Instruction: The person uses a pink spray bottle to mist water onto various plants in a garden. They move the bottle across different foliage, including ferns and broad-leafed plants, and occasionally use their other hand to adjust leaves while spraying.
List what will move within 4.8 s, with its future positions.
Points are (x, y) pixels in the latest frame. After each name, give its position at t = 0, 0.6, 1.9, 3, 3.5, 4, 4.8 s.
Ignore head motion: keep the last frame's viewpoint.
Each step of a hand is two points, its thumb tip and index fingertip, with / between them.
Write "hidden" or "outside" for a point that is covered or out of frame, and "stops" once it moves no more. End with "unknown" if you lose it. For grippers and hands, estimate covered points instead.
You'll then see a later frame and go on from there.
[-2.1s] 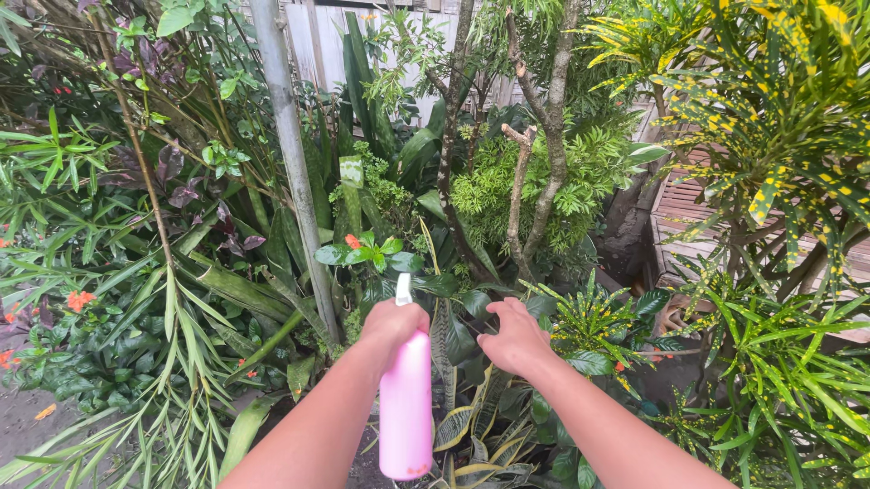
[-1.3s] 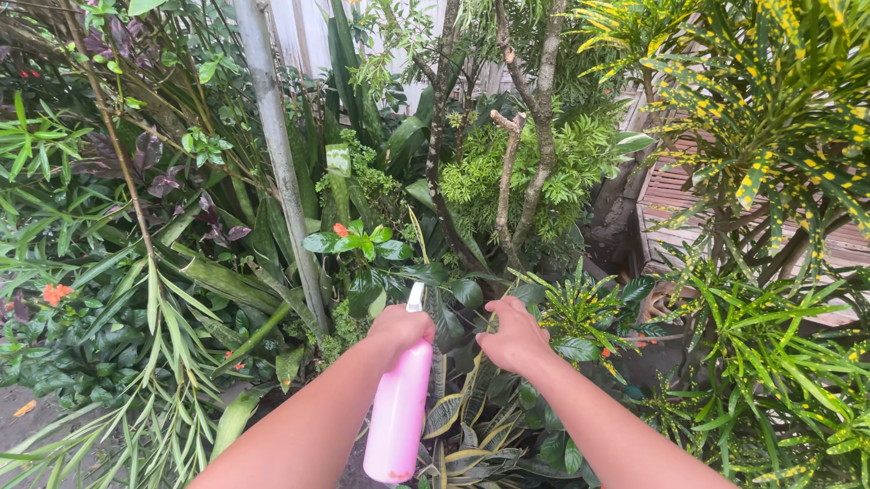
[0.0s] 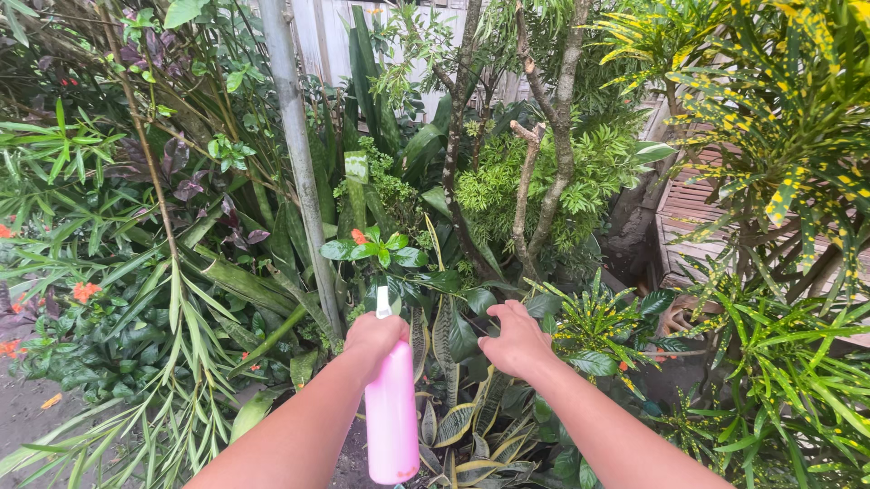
pink spray bottle: (390, 399) (405, 366) (423, 364) (396, 369) (403, 370) stops
left hand: (400, 337)/(393, 333) (416, 303)/(397, 285) (427, 301)/(413, 288) (387, 302)/(371, 295) (409, 309)/(399, 299) (405, 307)/(394, 300) (415, 307)/(400, 298)
right hand: (482, 342)/(494, 310) (484, 329)/(505, 291) (495, 333)/(517, 298) (486, 337)/(503, 306) (476, 333)/(493, 297) stops

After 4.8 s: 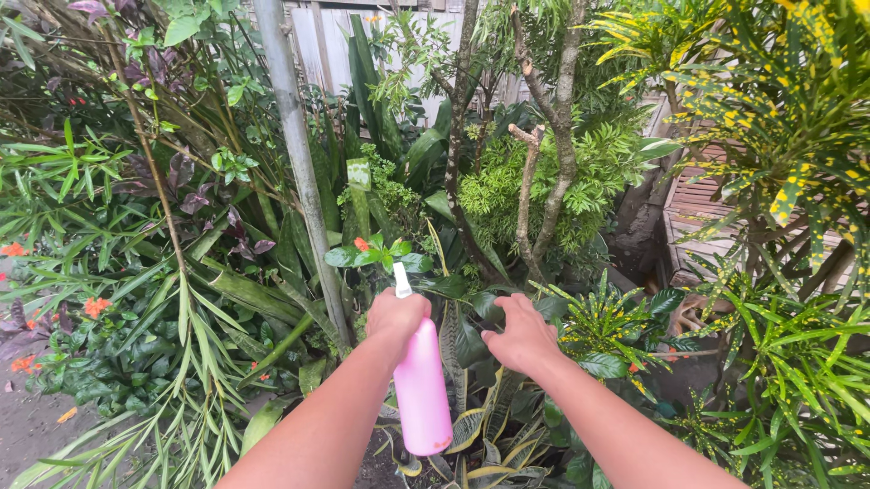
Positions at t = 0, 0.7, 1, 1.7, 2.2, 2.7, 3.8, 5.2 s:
pink spray bottle: (420, 376) (450, 353) (463, 346) (467, 339) (465, 334) (458, 333) (456, 388) (515, 445)
left hand: (424, 312)/(408, 302) (459, 293)/(448, 283) (477, 288)/(463, 270) (481, 282)/(472, 265) (477, 277)/(465, 263) (469, 277)/(456, 258) (454, 322)/(442, 315) (513, 369)/(497, 362)
right hand: (486, 335)/(501, 300) (499, 323)/(518, 289) (502, 320)/(522, 286) (504, 317)/(525, 284) (502, 315)/(521, 283) (496, 314)/(517, 280) (495, 326)/(511, 288) (535, 364)/(539, 319)

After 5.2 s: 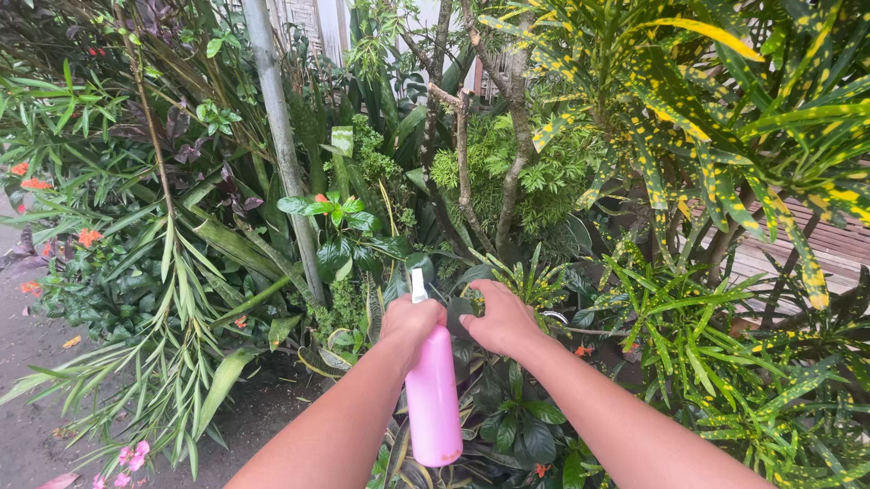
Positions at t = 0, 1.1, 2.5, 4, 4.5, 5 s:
pink spray bottle: (431, 386) (381, 422) (364, 416) (393, 397) stops
left hand: (438, 319)/(430, 314) (404, 361)/(401, 350) (394, 356)/(395, 340) (435, 352)/(438, 335) (440, 356)/(442, 340) (432, 346)/(427, 320)
right hand: (464, 319)/(478, 282) (441, 332)/(461, 294) (456, 359)/(474, 323) (479, 365)/(482, 340) (477, 362)/(485, 335) (449, 353)/(464, 326)

